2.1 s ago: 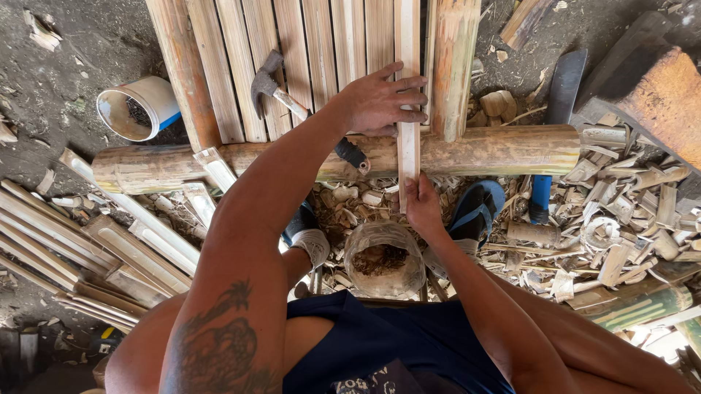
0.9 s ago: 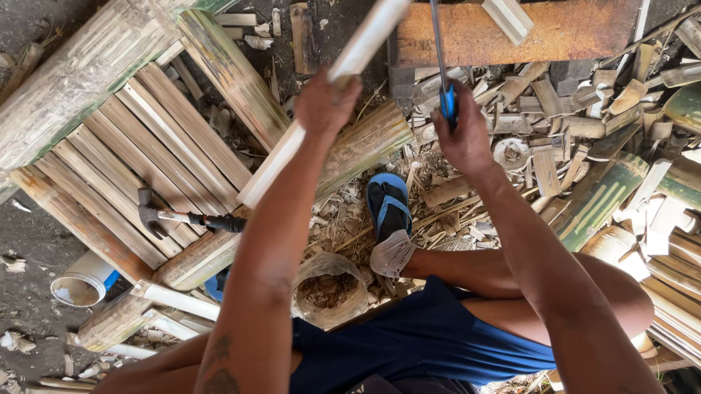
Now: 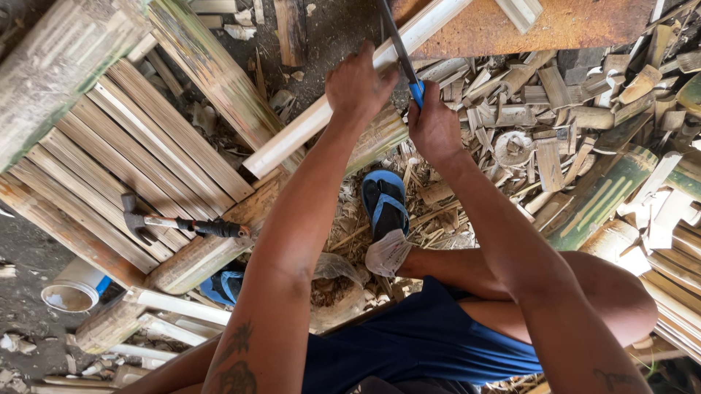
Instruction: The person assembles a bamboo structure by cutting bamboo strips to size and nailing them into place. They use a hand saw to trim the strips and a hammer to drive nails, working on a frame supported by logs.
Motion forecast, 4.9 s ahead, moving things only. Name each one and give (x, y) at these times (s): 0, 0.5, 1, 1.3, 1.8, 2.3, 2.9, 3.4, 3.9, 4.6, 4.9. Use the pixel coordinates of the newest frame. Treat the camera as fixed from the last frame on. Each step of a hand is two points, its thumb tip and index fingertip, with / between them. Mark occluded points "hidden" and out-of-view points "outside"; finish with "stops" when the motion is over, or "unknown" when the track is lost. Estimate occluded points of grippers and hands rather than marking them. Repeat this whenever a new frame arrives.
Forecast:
pale bamboo strip: (356, 88) (387, 93) (384, 68) (385, 69) (369, 99) (225, 119) (247, 125) (250, 127) (221, 118) stops
blue-handled machete: (401, 49) (440, 27) outside outside (428, 18) (402, 94) stops
claw hammer: (173, 223) (173, 223) (173, 223) (173, 223) (173, 223) (173, 223) (173, 223) (173, 223) (151, 237) (132, 253) (133, 252)
left hand: (399, 79)/(365, 62) (373, 149)/(369, 135) (367, 131)/(372, 126) (370, 134)/(374, 126) (362, 135)/(359, 127) (223, 142)/(213, 135) (247, 161)/(226, 121) (246, 159)/(221, 118) (106, 246)/(97, 240) (96, 281)/(85, 279) (83, 290)/(79, 289)
right hand: (414, 104)/(424, 89) (431, 76)/(447, 60) (424, 46)/(438, 34) (418, 43)/(434, 26) (428, 87)/(443, 80) (263, 175)/(266, 166) (273, 163)/(274, 164) (274, 160)/(276, 160) (193, 241)/(185, 222) (173, 253)/(180, 240) (170, 252)/(178, 239)

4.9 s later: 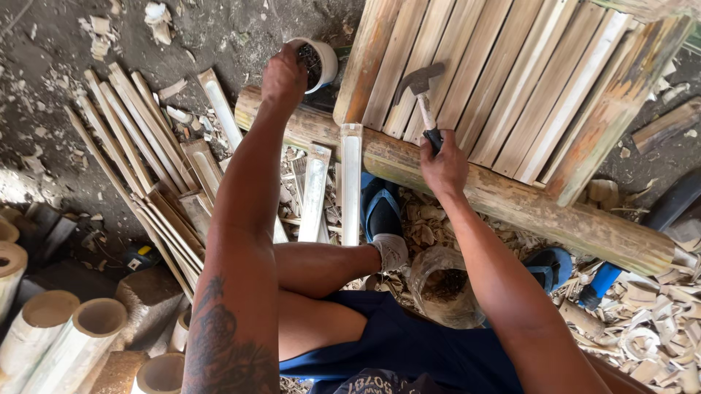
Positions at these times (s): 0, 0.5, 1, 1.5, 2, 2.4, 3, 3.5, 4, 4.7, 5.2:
pale bamboo strip: (572, 96) (572, 96) (563, 131) (564, 128) (560, 133) (559, 131) (583, 111) stops
claw hammer: (427, 113) (545, 177) (572, 243) (565, 245) (583, 253) (554, 241) (524, 181) (424, 128) (443, 125) (667, 104) (675, 72)
left hand: (297, 64)/(291, 59) (464, 93)/(469, 91) (538, 192)/(538, 191) (532, 193)/(542, 192) (522, 189)/(552, 183) (519, 184)/(569, 167) (492, 134)/(512, 106) (310, 69)/(308, 62) (317, 60)/(314, 49) (617, 27)/(609, 29) unknown
right hand: (424, 140)/(436, 137) (529, 205)/(537, 200) (565, 264)/(569, 262) (559, 261)/(565, 257) (574, 268)/(573, 259) (549, 251)/(549, 250) (518, 205)/(523, 201) (425, 150)/(427, 157) (436, 148)/(435, 154) (650, 132)/(644, 123) (664, 102)/(654, 103)

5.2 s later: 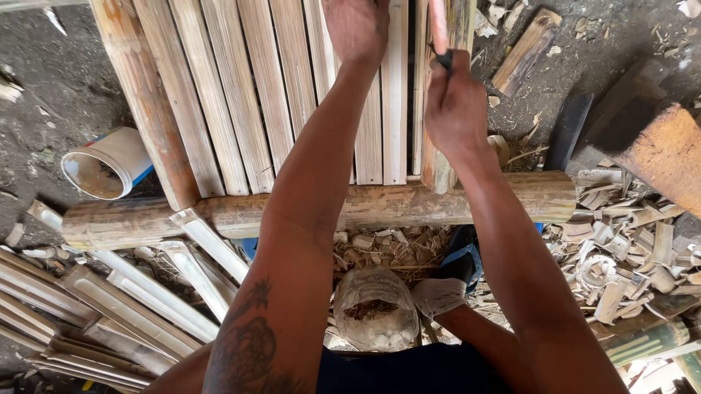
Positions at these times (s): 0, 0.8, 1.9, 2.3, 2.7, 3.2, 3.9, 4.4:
claw hammer: (439, 31) (416, 27) (347, 142) stops
green-skinned bamboo strip: hidden hidden hidden outside outside outside (216, 378) (216, 378)
brown bamboo slat: hidden hidden hidden outside outside outside (165, 371) (165, 371)
right hand: (443, 70)/(438, 70) (418, 76)/(422, 72) (203, 289)/(194, 282) (200, 333)/(193, 323) (186, 364)/(179, 352) (189, 380)/(183, 367) (213, 346)/(209, 333) (218, 351)/(214, 339)

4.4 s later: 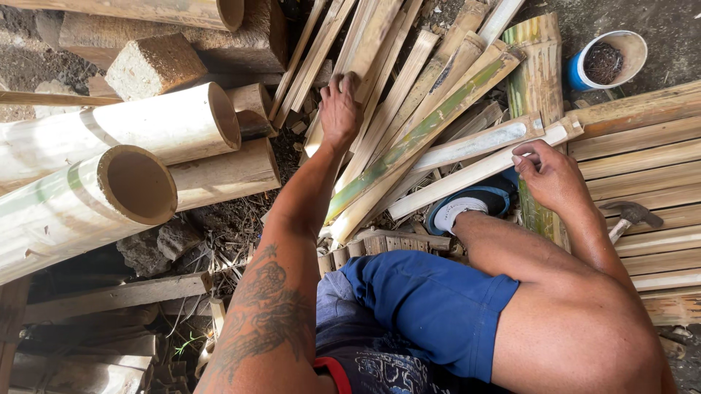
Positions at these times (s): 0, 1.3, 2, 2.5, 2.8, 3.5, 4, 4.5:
blue-handled machete: (544, 371) (544, 371) (544, 371) (544, 371) (544, 371) (544, 371) (544, 371) (559, 354)
tan bamboo strip with green back: (356, 66) outside (662, 352) (675, 351) (669, 350) (678, 348) outside outside
left hand: (353, 105)/(351, 73) outside (625, 311)/(642, 331) (633, 307)/(624, 332) (609, 305)/(621, 331) (598, 308)/(620, 328) (620, 325)/(644, 336) outside
right hand: (514, 159)/(517, 151) outside (572, 319)/(578, 332) (576, 324)/(559, 315) (573, 325)/(552, 312) (577, 327)/(552, 314) (567, 341)/(553, 328) (538, 388)/outside

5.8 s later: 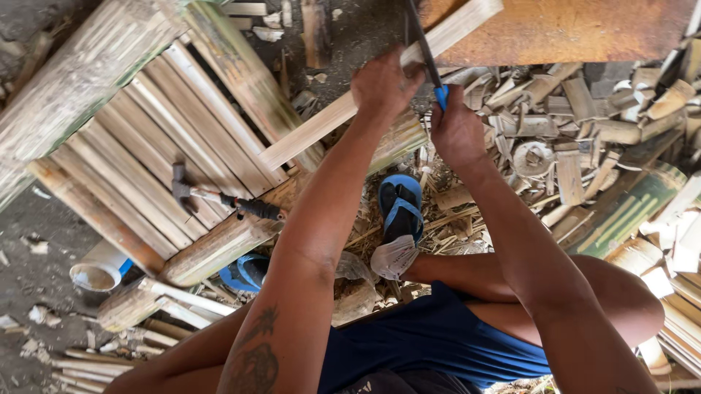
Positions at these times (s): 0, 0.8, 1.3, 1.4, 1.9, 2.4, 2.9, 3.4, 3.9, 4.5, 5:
blue-handled machete: (425, 49) (489, 16) (468, 45) (513, 58) (539, 41) (538, 35) (523, 3) (514, 29) (451, 88) (516, 92) (516, 92)
tan bamboo strip with green back: (378, 85) (431, 69) (417, 50) (443, 20) (495, 54) (497, 50) (460, 27) (554, 2) (474, 58) (271, 140) (271, 120)
left hand: (423, 76)/(394, 55) (411, 126)/(408, 102) (434, 62)/(445, 36) (460, 31)/outside (504, 62)/(526, 40) (507, 57)/(526, 36) (434, 57)/(441, 16) (538, 23)/outside (463, 65)/(463, 47) (277, 173)/(293, 162) (282, 138)/(264, 102)
right hand: (437, 105)/(448, 92) (476, 72)/(492, 56) (460, 113)/(479, 88) (489, 115)/(515, 90) (537, 113)/(572, 64) (528, 110)/(549, 90) (515, 97)/(544, 76) (511, 71)/(536, 58) (442, 144)/(464, 127) (315, 165)/(314, 151) (309, 166)/(306, 149)

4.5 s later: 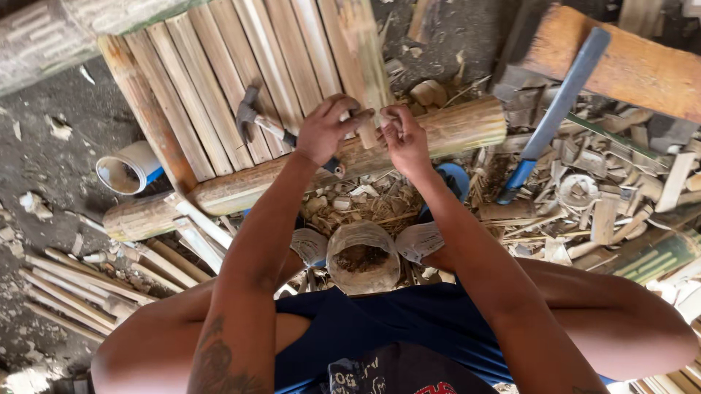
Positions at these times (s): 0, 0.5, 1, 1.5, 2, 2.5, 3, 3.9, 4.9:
claw hammer: (279, 131) (279, 131) (279, 131) (272, 145) (197, 164) (204, 169) (368, 141) (387, 154) (394, 147)
tan bamboo strip with green back: (356, 88) (353, 72) (354, 73) (318, 71) (318, 71) (318, 71) (318, 71) (351, 73) (352, 73)
left hand: (348, 123)/(373, 113) (356, 94)/(354, 53) (369, 103)/(356, 47) (268, 103)/(261, 81) (123, 181)/(122, 176) (121, 182)/(115, 177) (314, 128)/(319, 120) (366, 133)/(366, 128) (348, 129)/(365, 103)
right hand: (386, 125)/(388, 112) (371, 130)/(375, 110) (372, 124)/(401, 81) (293, 161)/(291, 139) (229, 181)/(240, 173) (239, 187)/(242, 180) (384, 163)/(385, 150) (404, 172)/(408, 163) (409, 167)/(415, 160)

